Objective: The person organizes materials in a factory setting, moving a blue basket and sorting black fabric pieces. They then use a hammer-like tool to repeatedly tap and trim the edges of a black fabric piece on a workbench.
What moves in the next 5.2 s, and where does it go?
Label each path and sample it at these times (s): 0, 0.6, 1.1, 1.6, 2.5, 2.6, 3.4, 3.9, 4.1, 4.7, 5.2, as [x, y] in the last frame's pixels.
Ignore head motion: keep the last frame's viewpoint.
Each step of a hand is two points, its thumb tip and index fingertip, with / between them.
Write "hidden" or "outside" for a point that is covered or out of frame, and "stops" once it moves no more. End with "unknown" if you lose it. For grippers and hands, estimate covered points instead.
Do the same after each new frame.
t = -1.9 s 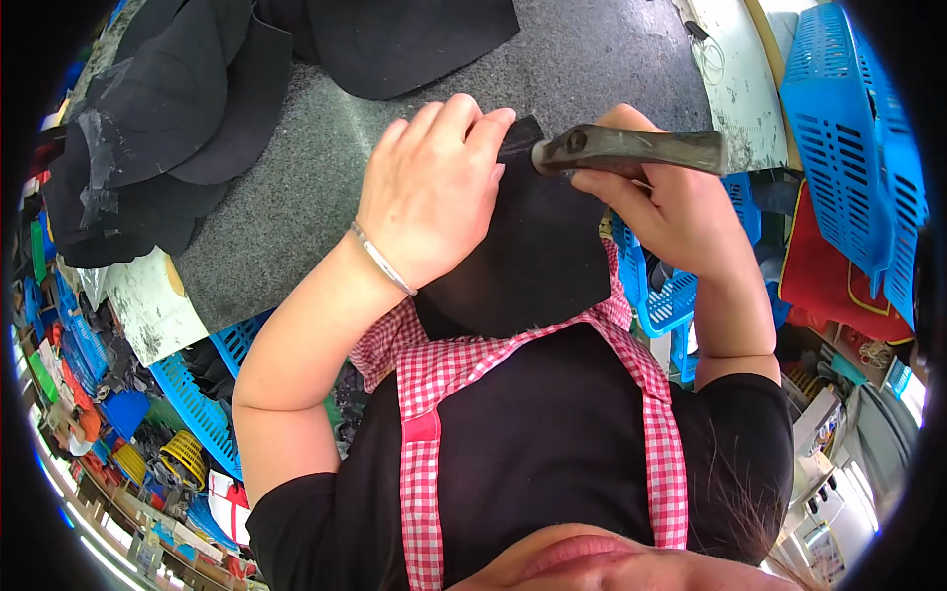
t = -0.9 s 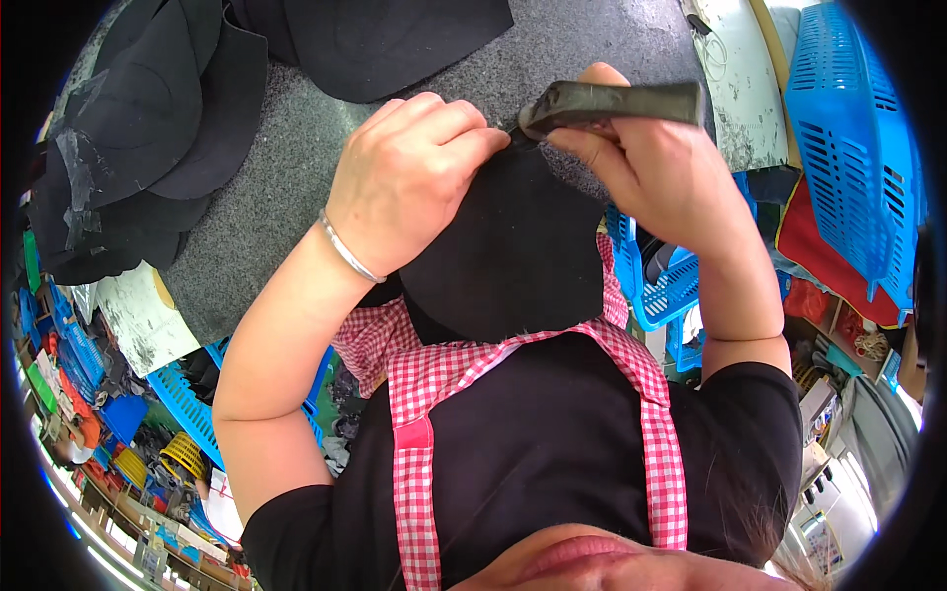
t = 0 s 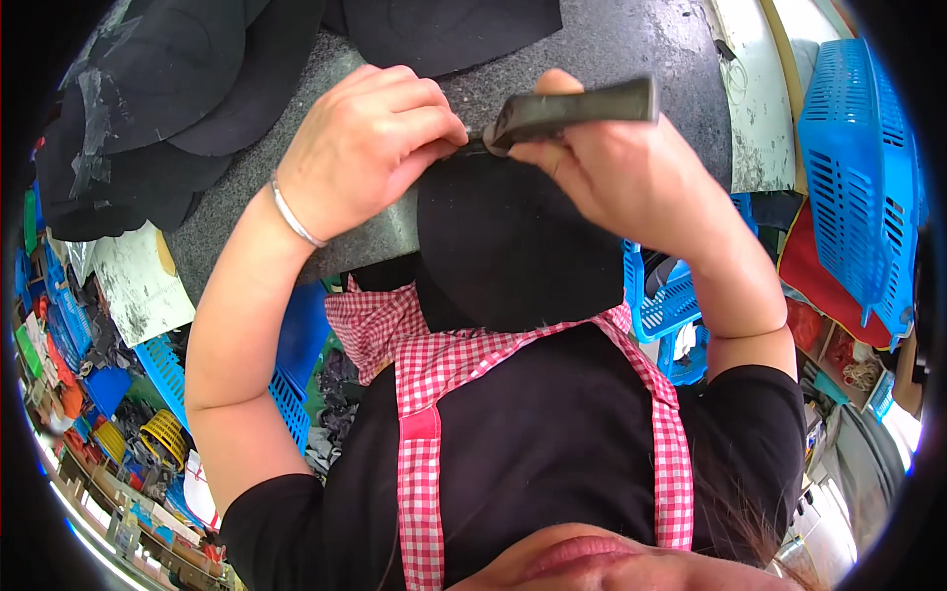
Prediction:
metal hammer: [571, 111] [500, 119] [537, 235] [549, 259] [639, 125] [635, 122] [635, 96] [608, 120] [601, 120] [549, 142] [488, 146]
black fabric piece: [518, 241] [500, 247] [512, 304] [479, 291] hidden hidden hidden hidden hidden hidden hidden
black fabric piece: [448, 30] [448, 30] [448, 30] [466, 6] [542, 221] [542, 221] [549, 212] [539, 218] [534, 224] [508, 226] [524, 256]
left hand: [437, 149]/[449, 134] [406, 192]/[423, 170] [444, 322]/[476, 302] outside [505, 152]/[521, 102] [505, 151]/[522, 101] [503, 141]/[531, 115] [491, 151]/[503, 136] [475, 160]/[482, 148] [415, 189]/[425, 172] [473, 275]/[510, 247]
right hand: [526, 153]/[539, 130] [478, 150]/[493, 126] [500, 264]/[514, 235] [526, 292]/[536, 264] [591, 148]/[612, 129] [589, 144]/[609, 125] [588, 121]/[603, 99] [572, 133]/[583, 116] [555, 142]/[567, 123] [498, 172]/[520, 138] [455, 185]/[458, 145]

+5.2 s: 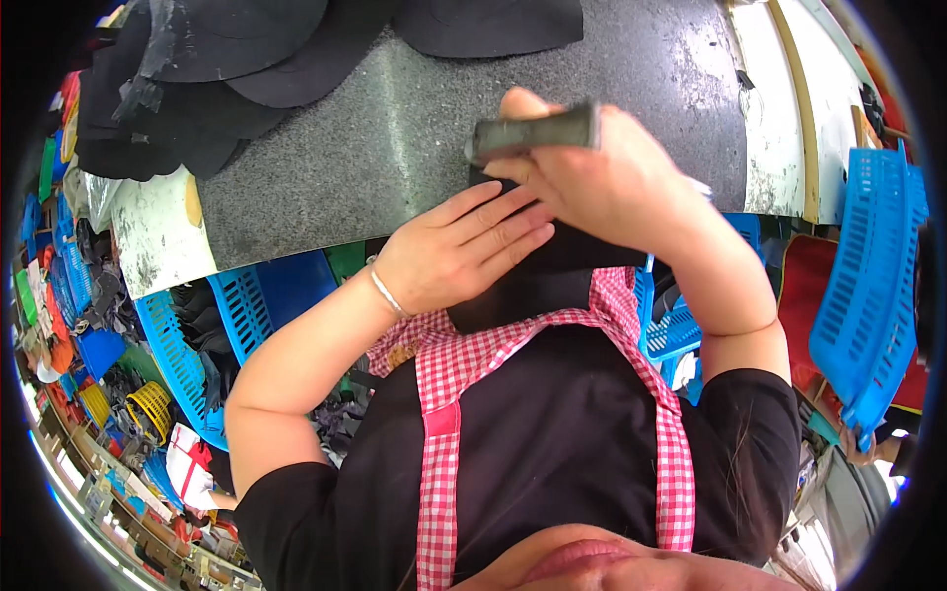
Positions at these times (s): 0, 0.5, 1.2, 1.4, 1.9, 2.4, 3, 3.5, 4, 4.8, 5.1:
metal hammer: [536, 133] [551, 257] outside outside outside [639, 107] [630, 87] [603, 109] [564, 99] [553, 260] [632, 195]
black fabric piece: [550, 248] [522, 258] [522, 258] [522, 258] hidden hidden hidden hidden hidden hidden hidden
black fabric piece: [488, 24] [488, 24] [510, 16] [520, 3] [548, 214] [558, 211] [552, 209] [541, 213] [527, 222] [497, 284] [516, 270]
black fabric piece: hidden hidden hidden hidden [495, 17] [495, 17] [495, 17] [495, 17] [495, 17] [495, 17] [515, 8]
left hand: [503, 258]/[541, 235] [493, 142]/[519, 111] outside outside [544, 137]/[543, 104] [529, 133]/[541, 95] [518, 131]/[530, 113] [486, 140]/[496, 127] [436, 158]/[444, 142] [444, 271]/[473, 255] outside
right hand: [502, 164]/[508, 129] [533, 279]/[544, 247] outside outside outside [592, 124]/[610, 108] [595, 108]/[602, 92] [563, 128]/[571, 108] [519, 145]/[534, 121] [534, 278]/[548, 248] [584, 234]/[596, 199]

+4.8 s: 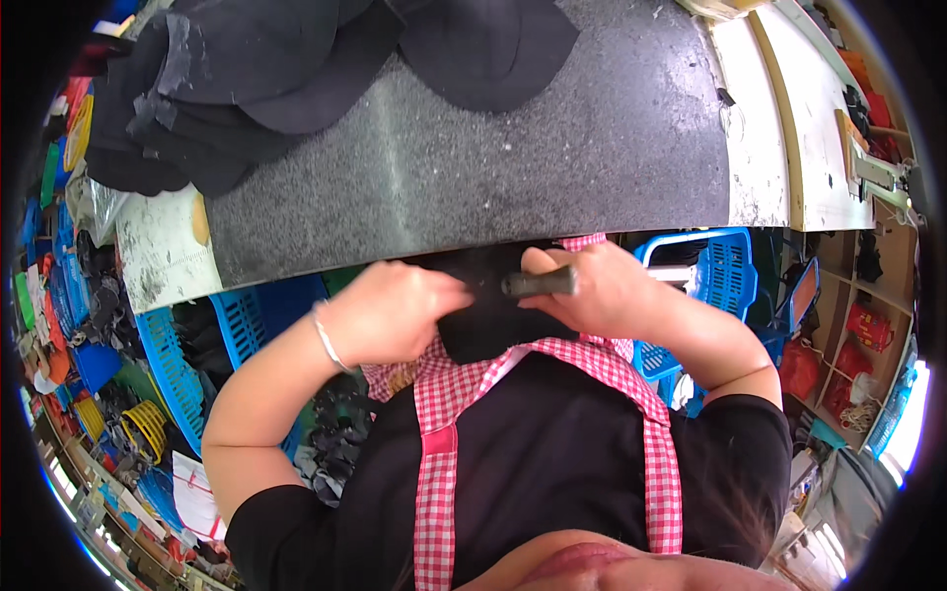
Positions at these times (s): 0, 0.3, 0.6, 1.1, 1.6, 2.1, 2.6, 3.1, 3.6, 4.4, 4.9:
metal hammer: [543, 284] [614, 219] [714, 120] [629, 135] [620, 118] [553, 140] [505, 148] [564, 246] [633, 225] [619, 134] [606, 115]
black fabric piece: [491, 307] [508, 293] hidden hidden hidden hidden hidden hidden hidden hidden hidden
black fabric piece: [485, 47] [503, 46] [560, 220] [550, 222] [549, 224] [527, 228] [517, 241] [518, 310] [509, 284] hidden hidden
black fabric piece: hidden hidden [450, 24] [450, 24] [450, 24] [450, 24] [450, 24] [450, 24] [509, 24] [540, 233] [538, 236]
left hand: [441, 296]/[469, 281] outside [544, 128]/[546, 115] [520, 154]/[541, 131] [502, 160]/[515, 149] [459, 170]/[466, 158] [436, 212]/[444, 196] [458, 340]/[487, 325] outside [505, 151]/[530, 122] [505, 152]/[526, 133]
right hand: [526, 301]/[539, 272] [570, 257]/[580, 224] [675, 143]/[680, 126] [588, 149]/[597, 136] [578, 141]/[589, 123] [522, 161]/[537, 139] [481, 174]/[488, 150] [541, 271]/[543, 248] [597, 265]/[600, 238] [579, 155]/[586, 135] [573, 129]/[582, 113]

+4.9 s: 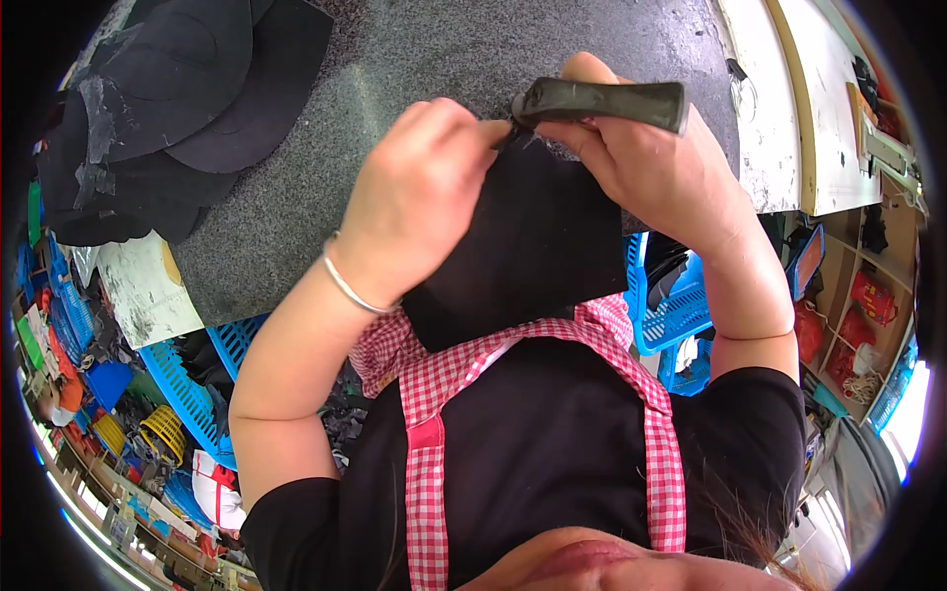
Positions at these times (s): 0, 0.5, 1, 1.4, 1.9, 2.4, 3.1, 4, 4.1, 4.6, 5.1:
metal hammer: [599, 102] [595, 90] [554, 110] [517, 150] [489, 181] [544, 268] [646, 116] [582, 111] [562, 103] [578, 76] [544, 99]
black fabric piece: [525, 236] [529, 239] [526, 242] [520, 251] [538, 264] [483, 285] [483, 285] hidden hidden hidden hidden
black fabric piece: hidden hidden hidden hidden hidden hidden outside [497, 242] [499, 242] [497, 237] [492, 237]
black fabric piece: hidden hidden hidden hidden hidden [276, 20] [526, 25] stops
left hand: [478, 152]/[501, 128] [455, 168]/[469, 150] [430, 189]/[433, 178] [402, 221]/[403, 203] [462, 316]/[495, 295] [269, 13]/outside [410, 23]/outside [465, 163]/[452, 113] [462, 161]/[455, 116] [447, 153]/[464, 128] [426, 164]/[434, 149]
right hand: [558, 122]/[569, 100] [539, 132]/[557, 104] [505, 156]/[517, 131] [474, 195]/[491, 167] [455, 237]/[471, 207] [524, 308]/[528, 288] [602, 148]/[604, 125] [530, 144]/[536, 117] [521, 136]/[529, 111] [522, 115]/[529, 90] [493, 138]/[516, 100]

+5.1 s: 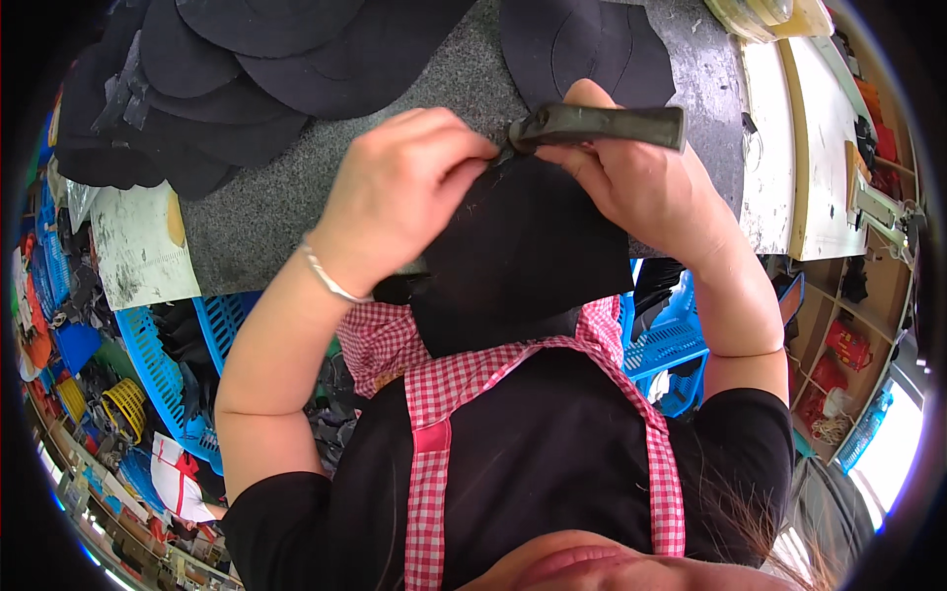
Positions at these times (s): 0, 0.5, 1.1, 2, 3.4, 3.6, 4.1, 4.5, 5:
metal hammer: [598, 126] [559, 122] [497, 149] [559, 285] [616, 111] [604, 103] [565, 141] [528, 143] [488, 127]
black fabric piece: [525, 244] [515, 249] [504, 259] [466, 314] hidden hidden hidden hidden hidden
black fabric piece: [584, 52] [584, 52] [584, 52] [598, 69] [529, 238] [531, 239] [521, 247] [510, 254] [524, 256]
left hand: [475, 165]/[487, 152] [437, 191]/[444, 177] [400, 224]/[408, 208] [595, 0]/outside [503, 151]/[518, 132] [497, 154]/[507, 139] [459, 178]/[464, 165] [422, 197]/[426, 183] [460, 298]/[496, 272]
right hand: [546, 152]/[572, 121] [512, 171]/[530, 145] [464, 187]/[476, 155] [536, 318]/[541, 288] [572, 138]/[585, 118] [561, 130]/[582, 108] [526, 154]/[550, 130] [495, 174]/[510, 148] [448, 187]/[459, 144]

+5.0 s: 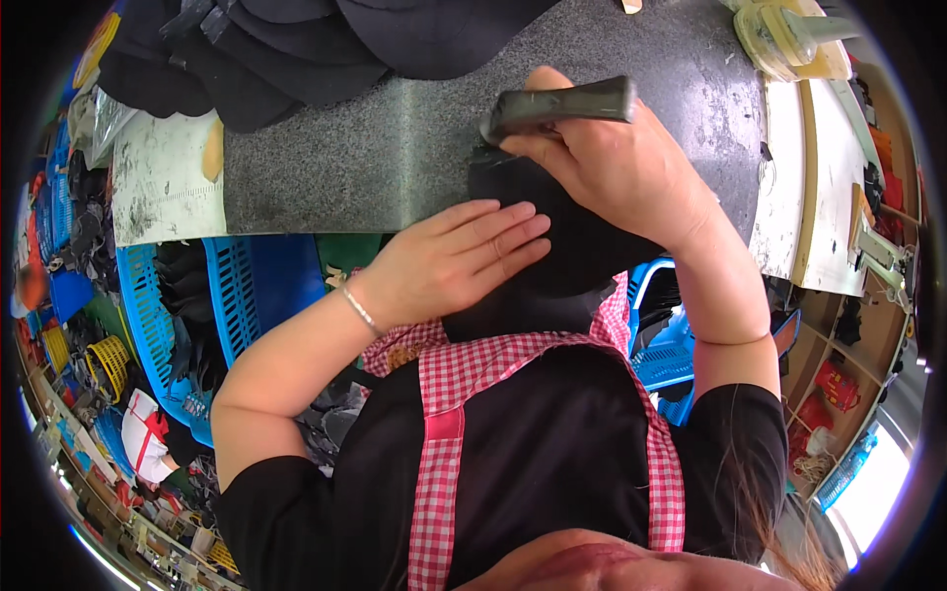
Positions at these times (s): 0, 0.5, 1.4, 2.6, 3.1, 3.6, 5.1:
metal hammer: [559, 106] [564, 285] [579, 25] [688, 200] [696, 171] [685, 160] [620, 143]
black fabric piece: [562, 236] [514, 301] [535, 284] hidden hidden hidden hidden
black fabric piece: hidden hidden [496, 72] [584, 254] [586, 256] [581, 251] [567, 255]
left hand: [499, 266]/[537, 245] [459, 322]/[502, 307] [484, 17]/outside [575, 199]/[597, 159] [589, 168]/[598, 137] [581, 156]/[600, 144] [489, 162]/[503, 151]
right hand: [514, 152]/[530, 117] [550, 312]/[555, 279] [537, 58]/[552, 52] [651, 218]/[658, 204] [654, 185]/[661, 172] [648, 170]/[657, 160] [569, 174]/[587, 153]

